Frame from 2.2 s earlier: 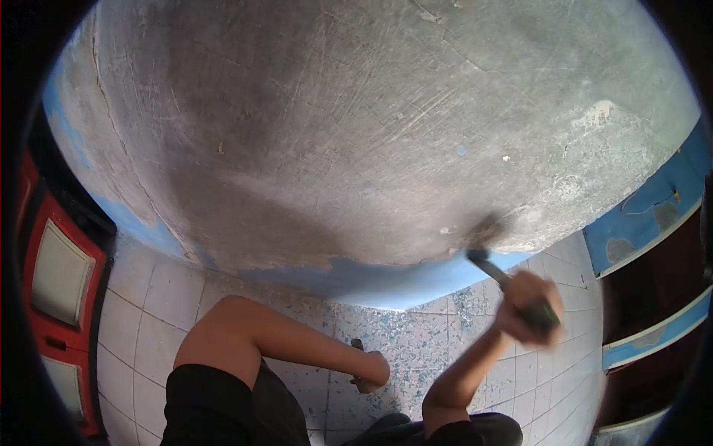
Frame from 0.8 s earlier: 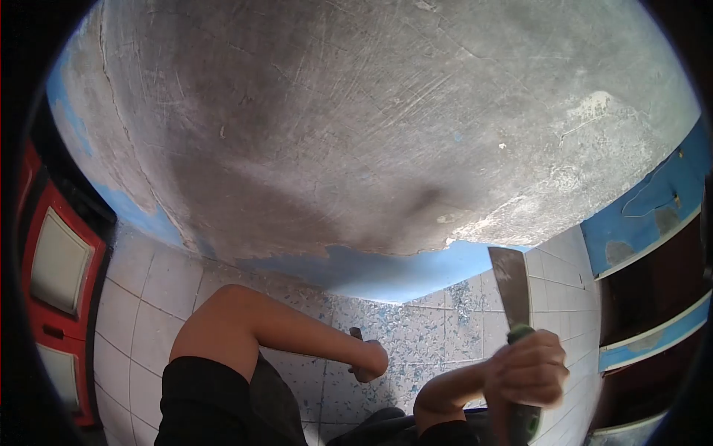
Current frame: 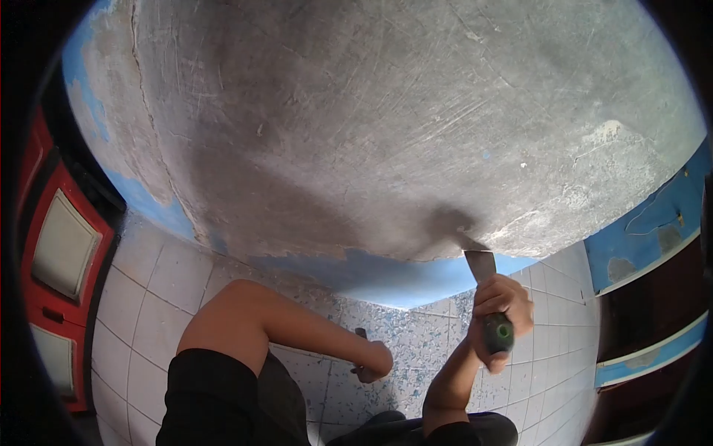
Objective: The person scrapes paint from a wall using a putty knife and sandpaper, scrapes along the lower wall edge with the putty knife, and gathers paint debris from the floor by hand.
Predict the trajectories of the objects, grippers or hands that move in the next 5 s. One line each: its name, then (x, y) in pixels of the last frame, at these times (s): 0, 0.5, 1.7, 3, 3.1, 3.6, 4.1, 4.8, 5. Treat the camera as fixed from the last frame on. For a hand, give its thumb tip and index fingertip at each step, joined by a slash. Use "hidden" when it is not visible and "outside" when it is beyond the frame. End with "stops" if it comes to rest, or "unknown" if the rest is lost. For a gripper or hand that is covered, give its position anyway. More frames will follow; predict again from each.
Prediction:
putty knife with black and green handle: (488, 290) (526, 328) (510, 317) (610, 277) (598, 288) (610, 311) (605, 311) (584, 303) (596, 301)
folded brown sandpaper: (361, 341) (361, 342) (491, 344) (644, 284) (630, 292) (606, 307) (612, 366) (607, 364) (606, 361)
left hand: (353, 369)/(353, 368) (358, 373)/(355, 371) (528, 329)/(512, 336) (630, 248)/(636, 238) (623, 244)/(612, 262) (618, 341)/(589, 336) (610, 324)/(589, 325) (583, 330)/(565, 322) (598, 328)/(584, 312)
right hand: (503, 373)/(484, 313) (512, 418)/(513, 350) (531, 306)/(524, 294) (645, 293)/(643, 276) (631, 299)/(628, 286) (611, 312)/(607, 301) (626, 371)/(633, 364) (616, 367)/(615, 357) (613, 364)/(613, 355)

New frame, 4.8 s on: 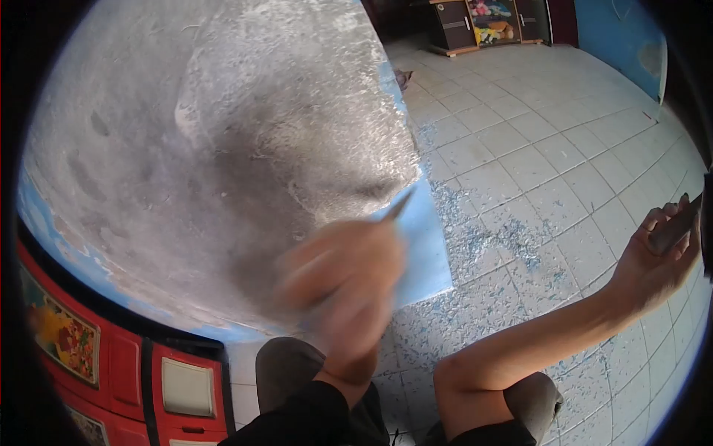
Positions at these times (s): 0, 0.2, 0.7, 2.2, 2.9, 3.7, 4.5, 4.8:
putty knife with black and green handle: (382, 224) (381, 210) (382, 208) (388, 232) (423, 196) (437, 200) (394, 212) (327, 257)
folded brown sandpaper: (678, 226) (673, 222) (666, 222) (680, 234) (680, 236) (688, 253) (669, 246) (671, 250)
left hand: (331, 293)/(357, 278) (331, 281)/(355, 251) (341, 249)/(380, 236) (417, 225)/(420, 246) (353, 318)/(375, 303) (438, 241)/(433, 251) (388, 271)/(390, 274) (325, 245)/(306, 252)
right hand: (694, 225)/(687, 200) (687, 221)/(682, 197) (688, 219)/(682, 195) (703, 236)/(694, 212) (693, 243)/(689, 217) (701, 265)/(698, 231) (702, 240)/(694, 217) (699, 241)/(692, 219)

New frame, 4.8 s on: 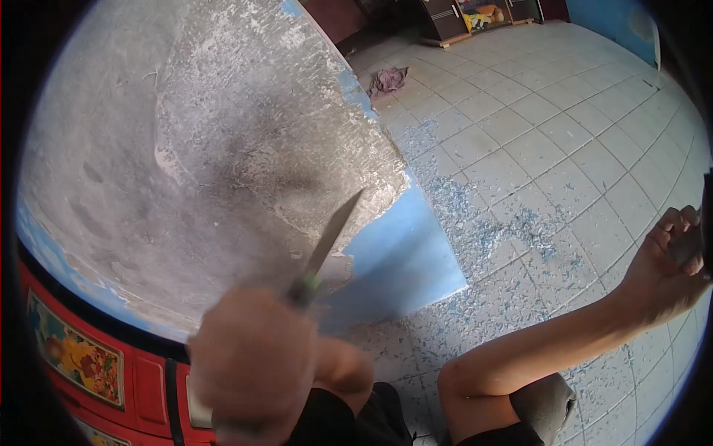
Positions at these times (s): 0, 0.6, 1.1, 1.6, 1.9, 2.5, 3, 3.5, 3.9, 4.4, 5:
putty knife with black and green handle: (306, 284) (361, 260) (361, 267) (288, 315) (325, 279) (341, 263) (321, 280) (331, 335) (282, 331) (294, 325) (304, 341)
folded brown sandpaper: (690, 244) (676, 239) (691, 257) (688, 254) (693, 270) (698, 272) (676, 238) (298, 273) (263, 316) (210, 349) (208, 351)
left hand: (303, 273)/(285, 281) (337, 330)/(349, 334) (329, 303)/(348, 302) (256, 391)/(273, 377) (293, 299)/(307, 296) (356, 277)/(354, 285) (336, 306)/(330, 314) (311, 302)/(328, 310) (267, 315)/(278, 310) (205, 360)/(212, 343) (198, 360)/(205, 354)

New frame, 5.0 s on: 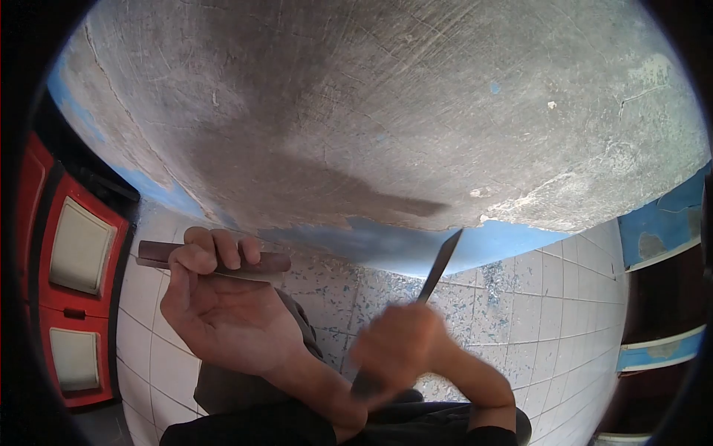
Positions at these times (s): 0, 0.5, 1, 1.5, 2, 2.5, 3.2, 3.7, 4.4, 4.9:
putty knife with black and green handle: (419, 306) (408, 306) (431, 294) (434, 287) (444, 272) (456, 267) (455, 295) (480, 294) (504, 266) (508, 269)
folded brown sandpaper: (214, 260) (212, 256) (249, 242) (294, 228) (294, 223) (303, 220) (339, 216) (357, 225) (342, 227) (358, 228)
left hand: (167, 275)/(201, 268) (167, 263)/(201, 256) (214, 239)/(253, 227) (304, 216)/(326, 210) (312, 211)/(336, 205) (327, 215)/(348, 211) (364, 208)/(379, 208) (381, 216)/(396, 216) (360, 213)/(379, 206) (377, 217)/(393, 216)
right hand: (350, 385)/(379, 355) (341, 362)/(377, 352) (363, 351)/(403, 340) (370, 345)/(398, 336) (393, 320)/(414, 315) (397, 327)/(423, 321) (411, 332)/(436, 319) (428, 348)/(466, 321) (463, 298)/(478, 311) (467, 316)/(481, 311)

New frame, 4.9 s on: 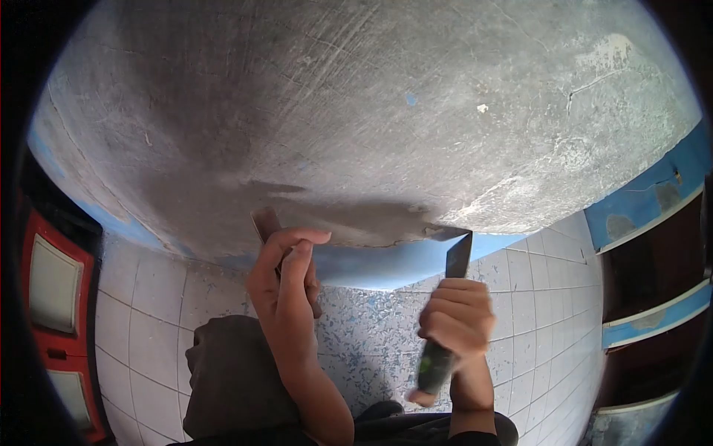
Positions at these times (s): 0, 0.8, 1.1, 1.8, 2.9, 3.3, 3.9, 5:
putty knife with black and green handle: (452, 285) (587, 309) (585, 304) (567, 283) (570, 277) (580, 314) (564, 279) (553, 281)
folded brown sandpaper: (285, 261) (300, 257) (312, 252) (321, 251) (325, 260) (320, 262) (323, 267) (320, 261)
left hand: (302, 248)/(320, 245) (317, 251)/(333, 249) (327, 246)/(342, 245) (333, 239)/(351, 237) (345, 253)/(357, 252) (342, 254)/(355, 253) (345, 256)/(359, 254) (336, 249)/(356, 242)
right hand: (412, 337)/(429, 331) (641, 371)/(617, 354) (622, 373)/(603, 352) (617, 336)/(593, 320) (630, 319)/(600, 308) (614, 389)/(597, 359) (624, 314)/(598, 303) (610, 327)/(583, 315)

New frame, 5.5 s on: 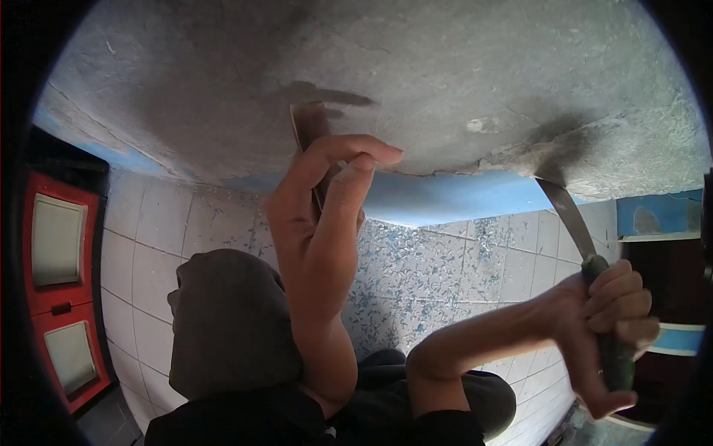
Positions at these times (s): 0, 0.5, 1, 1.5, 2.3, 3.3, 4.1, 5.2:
putty knife with black and green handle: (594, 266) (608, 335) (597, 266) (609, 277) (580, 257) (638, 351) (632, 345) (592, 280)
folded brown sandpaper: (323, 172) (281, 169) (253, 178) (256, 178) (265, 166) (259, 178) (241, 192) (223, 187)
left hand: (356, 162)/(382, 154) (317, 153)/(342, 146) (281, 151)/(311, 138) (276, 148)/(309, 133) (301, 144)/(326, 130) (291, 156)/(323, 139) (267, 168)/(304, 150) (248, 171)/(285, 156)
right hand: (623, 406)/(613, 332) outside/(591, 427) (639, 379)/(625, 321) (637, 353)/(630, 319) (615, 326)/(600, 290) unknown

